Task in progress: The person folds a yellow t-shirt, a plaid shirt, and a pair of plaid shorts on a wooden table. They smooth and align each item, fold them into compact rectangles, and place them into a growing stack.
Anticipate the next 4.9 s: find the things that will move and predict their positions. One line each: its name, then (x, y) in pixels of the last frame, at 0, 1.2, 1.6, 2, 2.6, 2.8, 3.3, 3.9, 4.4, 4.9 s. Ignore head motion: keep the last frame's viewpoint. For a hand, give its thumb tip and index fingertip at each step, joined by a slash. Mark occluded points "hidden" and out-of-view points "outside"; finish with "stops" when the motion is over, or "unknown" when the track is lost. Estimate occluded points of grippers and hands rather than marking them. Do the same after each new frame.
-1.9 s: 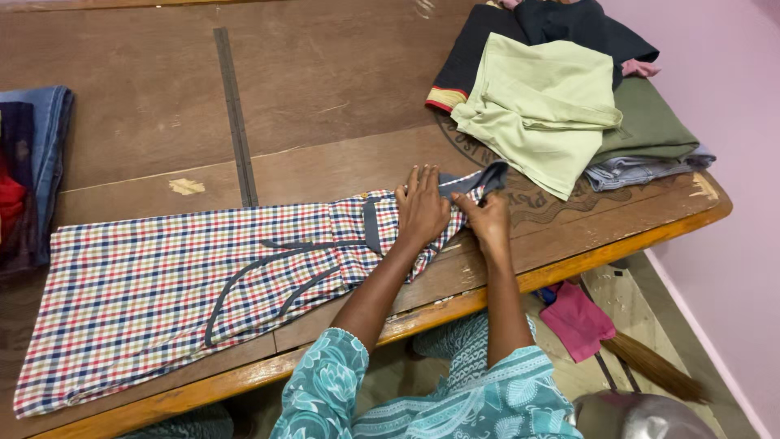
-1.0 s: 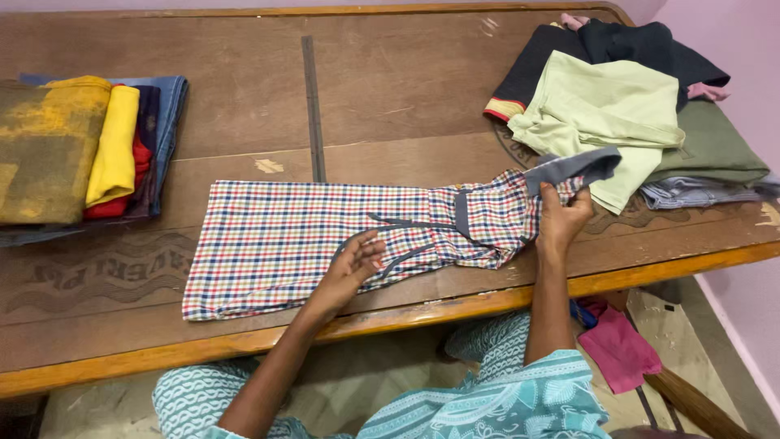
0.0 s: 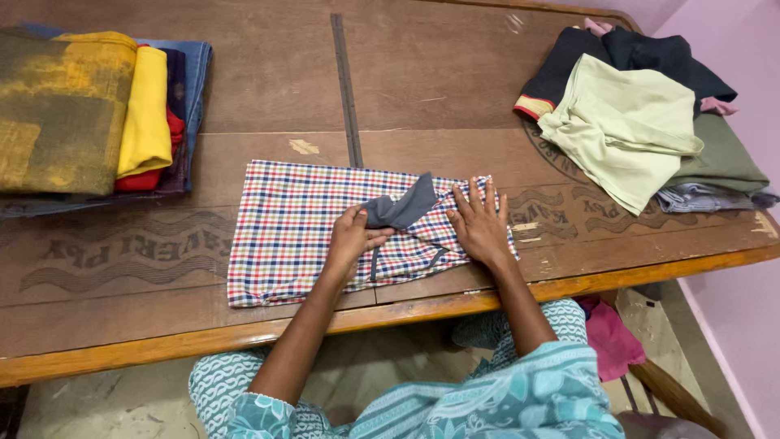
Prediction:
plaid garment with gray trim: (360, 226) (372, 225) (377, 226) (363, 219) (376, 225) stops
left hand: (364, 208)/(376, 205) (409, 249)/(394, 214) (383, 233)/(378, 201) (390, 233)/(372, 195) (377, 225)/(385, 206) (411, 244)/(414, 219) (401, 243)/(388, 214) (407, 251)/(398, 214) stops
right hand: (450, 210)/(455, 183) (490, 221)/(509, 218) (433, 193)/(423, 159) (433, 194)/(430, 189) (435, 220)/(437, 210) (435, 224)/(424, 211) (457, 211)/(457, 197) (413, 235)/(417, 211) (425, 234)/(434, 208) (420, 234)/(434, 202)

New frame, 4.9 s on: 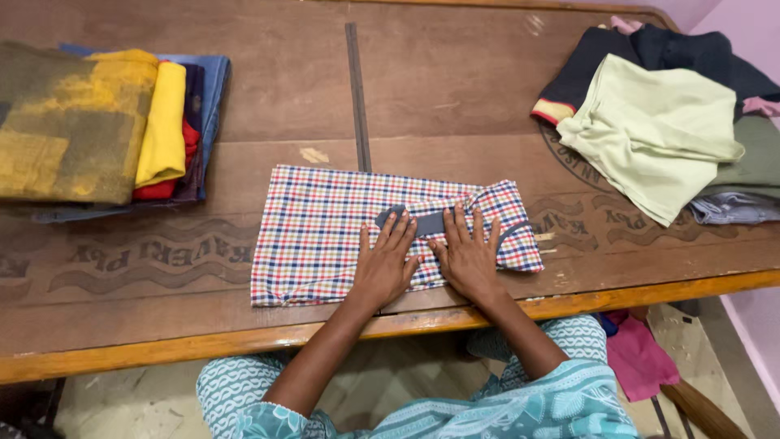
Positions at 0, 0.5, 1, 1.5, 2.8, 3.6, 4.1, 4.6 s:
plaid garment with gray trim: (390, 234) (385, 231) (386, 232) (392, 233) (387, 231) (371, 241) stops
left hand: (419, 258)/(412, 223) (419, 257)/(414, 221) (420, 258)/(413, 223) (422, 260)/(415, 225) (420, 256)/(414, 220) outside outside unknown
right hand: (432, 244)/(448, 212) (439, 239)/(451, 211) (439, 241)/(451, 213) (440, 243)/(452, 214) (437, 239)/(450, 208) (513, 220)/(518, 204) (503, 225)/(507, 209) (509, 226)/(545, 201)

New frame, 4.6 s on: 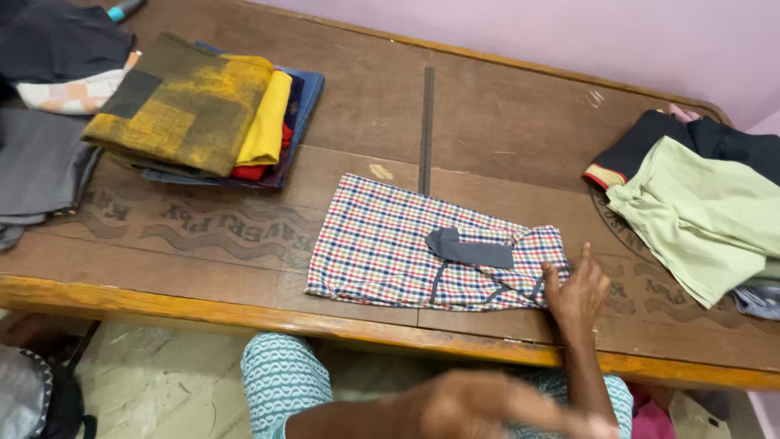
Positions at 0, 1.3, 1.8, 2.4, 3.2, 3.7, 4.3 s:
plaid garment with gray trim: (429, 252) (457, 252) (464, 256) (412, 248) (410, 251) (422, 247) (424, 246)
right hand: (548, 265)/(585, 246) (574, 270)/(575, 260) (589, 272)/(585, 256) (403, 263)/(412, 224) (423, 251)/(431, 219) (451, 233)/(452, 212) (459, 232)/(458, 218)

